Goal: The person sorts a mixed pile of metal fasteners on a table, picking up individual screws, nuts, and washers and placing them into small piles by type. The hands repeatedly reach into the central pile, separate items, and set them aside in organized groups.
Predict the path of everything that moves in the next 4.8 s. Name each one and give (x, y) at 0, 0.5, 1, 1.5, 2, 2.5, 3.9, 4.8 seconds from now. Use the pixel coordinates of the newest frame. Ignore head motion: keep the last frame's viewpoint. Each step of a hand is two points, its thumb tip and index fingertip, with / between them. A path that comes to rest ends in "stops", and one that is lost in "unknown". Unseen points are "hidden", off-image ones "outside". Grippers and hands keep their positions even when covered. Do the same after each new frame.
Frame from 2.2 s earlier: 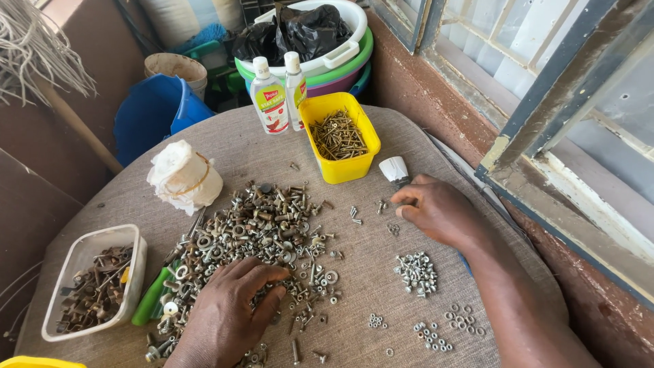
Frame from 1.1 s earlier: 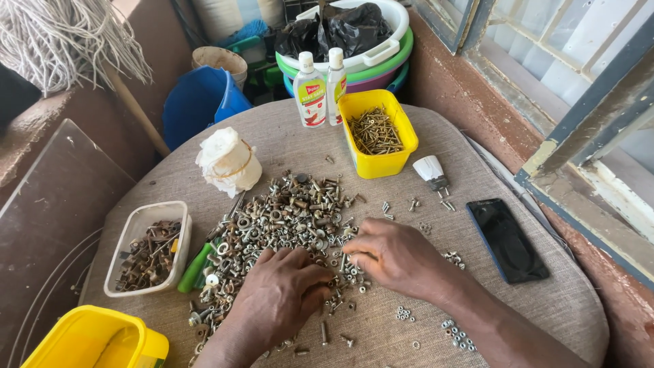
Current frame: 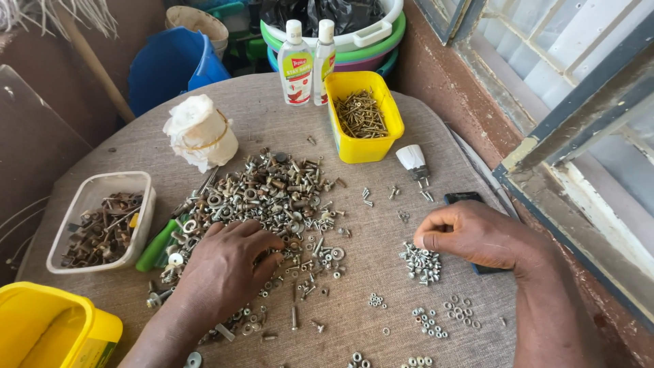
left hand: (282, 257)/(278, 247) (289, 262)/(288, 258) (276, 243)/(269, 251) (266, 239)/(266, 240) (276, 254)/(280, 248) (279, 251)/(283, 249) (273, 250)/(274, 247) (263, 245)/(268, 246)
right hand: (419, 242)/(416, 245) (395, 204)/(395, 208) (350, 251)/(344, 254) (354, 243)/(349, 238) (345, 261)/(351, 265) (329, 251)/(329, 256) (382, 247)/(376, 257) (387, 291)/(396, 305)

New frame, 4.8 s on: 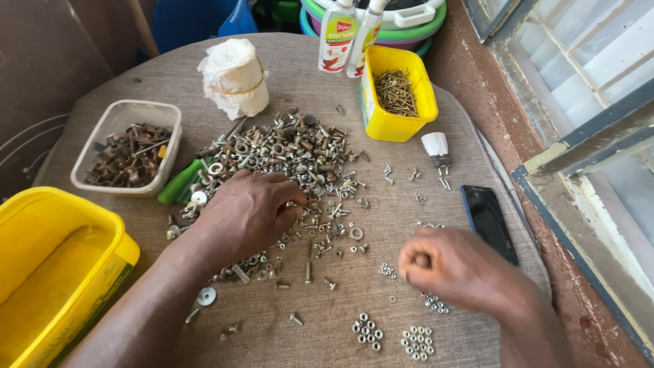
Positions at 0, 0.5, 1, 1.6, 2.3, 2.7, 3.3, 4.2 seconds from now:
left hand: (299, 206)/(300, 210) (288, 193)/(287, 201) (279, 191)/(284, 195) (281, 197)/(280, 198) (272, 239)/(288, 223) (275, 232)/(285, 230) (274, 220)/(267, 241) (407, 306)/(400, 299)
right hand: (411, 272)/(419, 286) (410, 298)/(407, 300) (340, 249)/(341, 246) (360, 248)/(357, 248) (364, 246)/(362, 246) (362, 244)/(365, 248) (429, 310)/(432, 311) (400, 314)/(393, 308)

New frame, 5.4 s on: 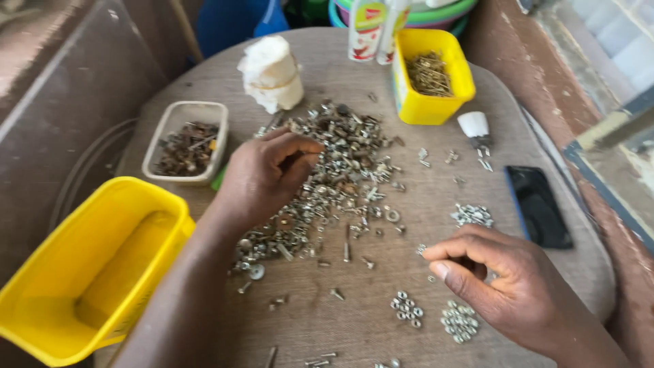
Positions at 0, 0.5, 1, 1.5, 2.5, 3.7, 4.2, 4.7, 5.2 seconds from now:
small silver nut: hidden hidden hidden hidden (367, 211) (496, 328) (495, 310) hidden hidden
left hand: (314, 158)/(320, 150) (298, 153)/(304, 140) (309, 226)/(313, 225) (307, 191)/(315, 196) (299, 205)/(310, 215) (314, 205)/(307, 205) (317, 202)/(312, 203) (325, 198)/(326, 207) (316, 198)/(324, 198)
right hand: (436, 270)/(427, 261) (319, 279)/(307, 258) (345, 249)/(342, 238) (318, 255)/(324, 253) (375, 215)/(363, 211) (502, 339)/(491, 322) (517, 336)/(498, 314) (398, 194)/(389, 186) (391, 196)/(385, 190)

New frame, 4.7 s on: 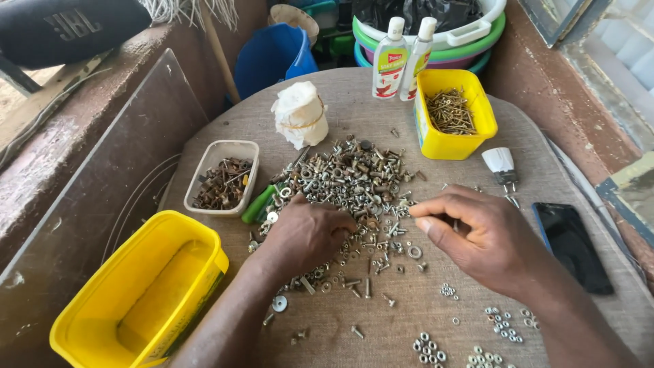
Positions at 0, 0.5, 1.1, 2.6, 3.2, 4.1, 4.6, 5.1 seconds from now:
left hand: (349, 225)/(350, 234) (341, 224)/(349, 224) (343, 219)/(341, 229) (352, 217)/(358, 209) (338, 207)/(342, 204) (344, 256)/(356, 265) (334, 225)/(339, 227) (334, 228)/(341, 227)
right hand: (422, 224)/(412, 216) (415, 225)/(409, 219) (407, 222)/(404, 219) outside/(476, 352) (473, 319)/(465, 302) (391, 258)/(395, 252) (394, 265)/(401, 267) outside

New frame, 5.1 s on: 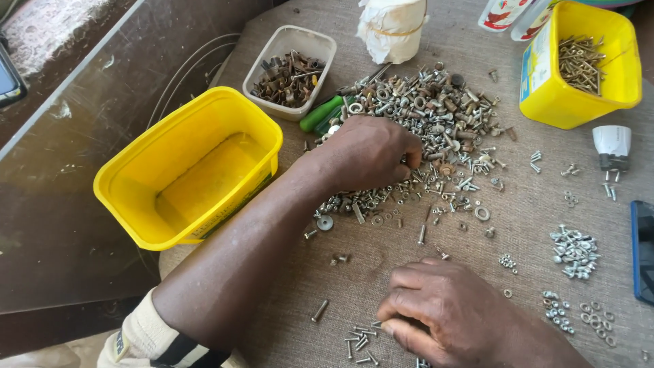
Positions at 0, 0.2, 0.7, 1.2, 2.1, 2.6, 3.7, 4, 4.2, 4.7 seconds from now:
small silver screw: hidden hidden hidden hidden hidden hidden (383, 295) (373, 303) (372, 302) (365, 320)
small silver screw: hidden hidden hidden hidden hidden hidden (395, 342) (380, 332) (380, 332) (387, 337)
left hand: (403, 168)/(411, 168) (401, 166)/(412, 164) (406, 134)/(408, 142) (407, 167)/(401, 164) (393, 207)/(395, 204) (416, 191)/(418, 190) (377, 286)/(393, 284) (401, 252)/(385, 247) (415, 223)/(392, 219) (421, 223)/(397, 220)
right hand: (380, 327)/(382, 318) (438, 245)/(433, 235) (459, 226)/(455, 218) (469, 211)/(465, 203) (494, 193)/(492, 192) (453, 205)/(446, 201) (410, 342)/(408, 342) (391, 327)/(392, 320) (389, 332)/(369, 293) (383, 340)/(363, 319)

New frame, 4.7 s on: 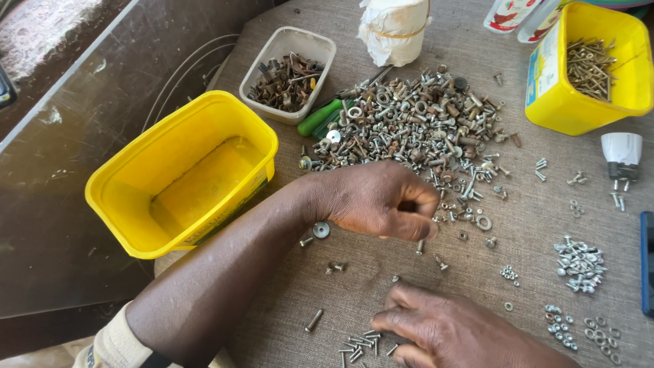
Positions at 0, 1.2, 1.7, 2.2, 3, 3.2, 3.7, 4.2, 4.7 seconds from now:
long steel bolt: (420, 246) (424, 253) (351, 325) (341, 336) stops
left hand: (430, 233)/(404, 229) (430, 155)/(420, 158) (438, 151)/(431, 151) (434, 172)/(435, 160) (400, 187)/(421, 170) (403, 178)/(411, 172) (419, 169)/(423, 172) (429, 188)/(428, 193) (415, 186)/(422, 189)
right hand: (388, 353)/(368, 330) (434, 253)/(422, 240) (361, 323)/(348, 317) (461, 234)/(451, 211) (467, 224)/(461, 212) (447, 231)/(443, 219) (482, 209)/(471, 197) (471, 205)/(468, 194) (451, 204)/(449, 192)

